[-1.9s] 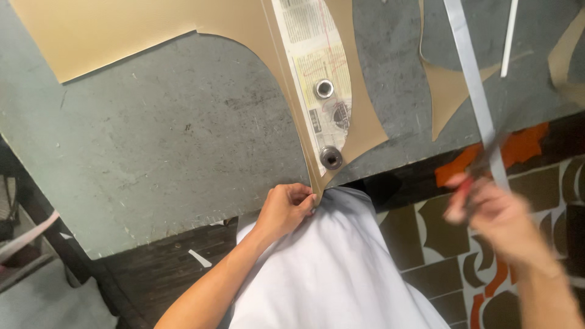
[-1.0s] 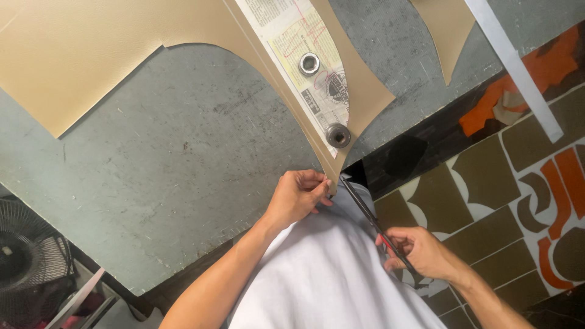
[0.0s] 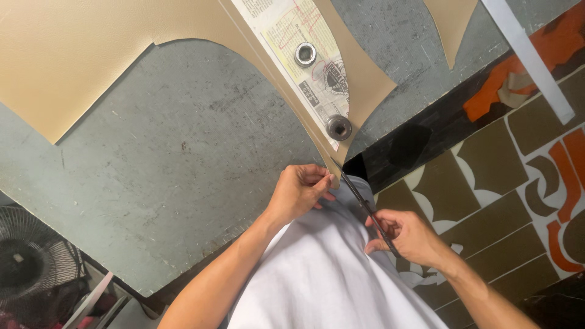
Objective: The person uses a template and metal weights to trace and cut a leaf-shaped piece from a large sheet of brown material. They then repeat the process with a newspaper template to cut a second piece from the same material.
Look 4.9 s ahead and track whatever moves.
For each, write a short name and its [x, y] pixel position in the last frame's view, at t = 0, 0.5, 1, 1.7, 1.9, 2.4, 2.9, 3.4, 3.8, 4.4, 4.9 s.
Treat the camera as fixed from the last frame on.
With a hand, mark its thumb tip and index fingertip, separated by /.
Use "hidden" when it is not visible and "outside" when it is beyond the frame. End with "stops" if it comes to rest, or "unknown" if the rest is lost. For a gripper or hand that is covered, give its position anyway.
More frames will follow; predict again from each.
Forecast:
scissors with red and black handles: [367, 207] [367, 207] [360, 195] [340, 169] [339, 166] [330, 151] [322, 136] [309, 116] [300, 102] [276, 69] [257, 45]
right hand: [365, 250]/[369, 230] [363, 248]/[369, 232] [357, 236]/[364, 220] [339, 212]/[348, 196] [337, 209]/[346, 194] [327, 193]/[336, 178] [319, 178]/[328, 166] [306, 158]/[318, 148] [296, 143]/[308, 135] [274, 116]/[289, 108] [254, 90]/[268, 84]

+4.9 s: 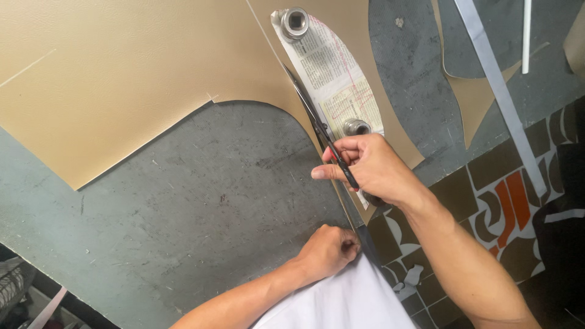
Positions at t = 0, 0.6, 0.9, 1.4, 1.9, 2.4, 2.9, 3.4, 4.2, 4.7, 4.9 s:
scissors with red and black handles: [324, 131] [314, 107] [304, 88] [295, 69] [288, 55] outside outside outside [398, 112] [333, 233] [336, 224]
left hand: [353, 248]/[357, 248] [352, 250]/[357, 248] [350, 249]/[355, 247] [350, 248]/[354, 247] [349, 241]/[351, 238] [237, 2]/outside outside outside [234, 39]/[239, 22] [368, 165]/[408, 138] [365, 158]/[393, 140]
right hand: [317, 175]/[325, 166] [305, 151]/[316, 146] [296, 134]/[308, 131] [288, 116]/[300, 113] [281, 108]/[293, 102] [307, 65]/[324, 20] [256, 8]/outside [254, 5]/outside [354, 147]/[380, 120] [317, 264]/[320, 251] [317, 252]/[318, 239]

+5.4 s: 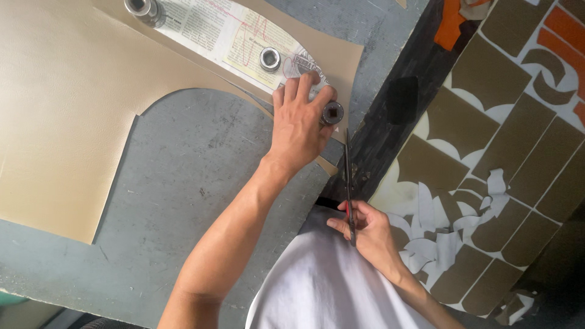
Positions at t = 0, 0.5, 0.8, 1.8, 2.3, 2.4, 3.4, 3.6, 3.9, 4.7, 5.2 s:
scissors with red and black handles: [349, 190] [352, 193] [349, 192] [351, 195] [351, 191] [351, 192] [350, 178] [351, 176] [352, 165] [365, 150] [374, 132]
left hand: [329, 128]/[334, 98] [331, 130]/[334, 101] [329, 133]/[328, 101] [330, 134]/[325, 102] [331, 135]/[325, 100] [330, 134]/[325, 100] [328, 135]/[323, 103] [329, 135]/[323, 103] [329, 135]/[325, 102] [332, 132]/[334, 96] [337, 130]/[336, 94]
right hand: [329, 224]/[339, 211] [332, 226]/[341, 214] [329, 226]/[339, 217] [331, 229]/[342, 223] [330, 227]/[341, 220] [330, 226]/[341, 221] [330, 214]/[343, 207] [332, 213]/[344, 206] [334, 203]/[346, 195] [351, 187]/[362, 179] [364, 171]/[372, 161]

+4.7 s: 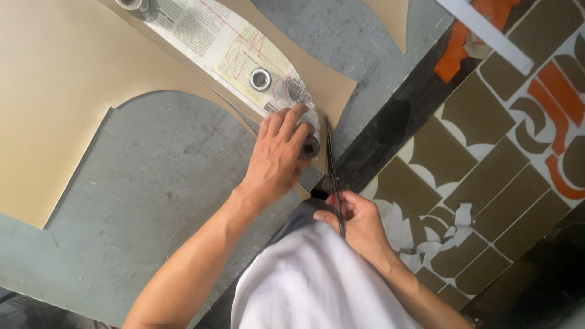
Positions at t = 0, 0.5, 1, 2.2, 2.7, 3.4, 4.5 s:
scissors with red and black handles: [335, 179] [346, 164] [352, 150] [355, 104] [355, 86] [350, 60] [334, 27]
left hand: [305, 161]/[310, 130] [310, 161]/[313, 127] [313, 159]/[316, 123] [314, 140]/[320, 111] [318, 138]/[322, 108] [318, 130]/[319, 102] [320, 126]/[321, 102]
right hand: [316, 215]/[328, 206] [330, 202]/[339, 190] [339, 189]/[348, 176] [352, 147]/[360, 134] [356, 131]/[364, 116] [357, 104]/[363, 91] [343, 71]/[349, 60]

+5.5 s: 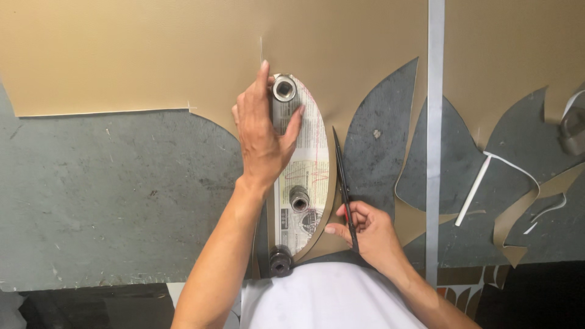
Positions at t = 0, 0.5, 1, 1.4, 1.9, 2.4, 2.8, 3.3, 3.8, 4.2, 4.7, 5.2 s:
scissors with red and black handles: [345, 189] [346, 182] [351, 175] [351, 161] [352, 145] [353, 129] [351, 115] [349, 101] [340, 92] [328, 98] [375, 205] [400, 213]
tall silver metal socket: [284, 90] [284, 102] [286, 105] [287, 104] [288, 105] [288, 104] [288, 104] [289, 104] [292, 106] [286, 109] [290, 116] [167, 174]
left hand: [299, 109]/[265, 67] [295, 110]/[277, 84] [307, 111]/[278, 83] [308, 112]/[276, 76] [313, 116]/[275, 77] [317, 117]/[273, 76] [317, 116]/[272, 74] [319, 118]/[273, 75] [320, 120]/[276, 75] [307, 114]/[272, 76] [303, 126]/[289, 102] [193, 179]/[170, 163]
right hand: [328, 228]/[338, 218] [332, 222]/[341, 210] [338, 216]/[348, 204] [342, 205]/[352, 191] [347, 191]/[355, 175] [353, 174]/[362, 158] [358, 162]/[365, 145] [359, 148]/[365, 130] [352, 140]/[364, 122] [336, 148]/[349, 124] [358, 247]/[385, 224] [433, 238]/[453, 226]

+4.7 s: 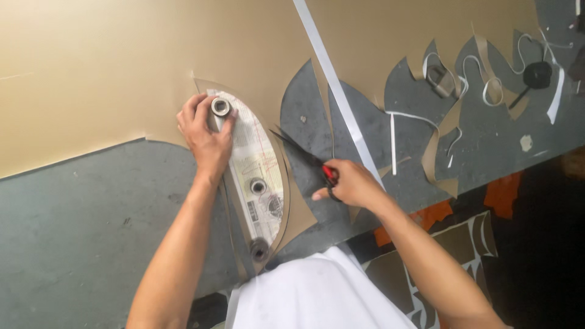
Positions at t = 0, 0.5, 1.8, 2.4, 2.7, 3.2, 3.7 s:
scissors with red and black handles: [315, 163] [340, 165] stops
tall silver metal socket: [220, 109] [134, 180] [124, 191] stops
small silver metal socket: [258, 186] [258, 186] [204, 195] [181, 199] stops
dark wide metal socket: [260, 249] [260, 249] [181, 199] [143, 268] [129, 268] [156, 252] [154, 249]
leaf-shaped newspaper template: [253, 164] [253, 164] [287, 152] [392, 132] stops
white marking pen: [393, 143] [393, 143] [338, 205] [335, 194] [344, 208] [352, 193] [289, 232]
left hand: [234, 116]/[217, 100] [158, 180]/[136, 172] [218, 199]/[201, 186] [270, 217]/[259, 183] [164, 250]/[129, 234] [165, 242]/[149, 235] [267, 236]/[258, 192]
right hand: [315, 199]/[330, 176] [373, 176]/[383, 161] [324, 201]/[328, 200] [326, 179]/[322, 175] [339, 194]/[334, 176] [335, 188]/[319, 192] [272, 228]/[265, 219]

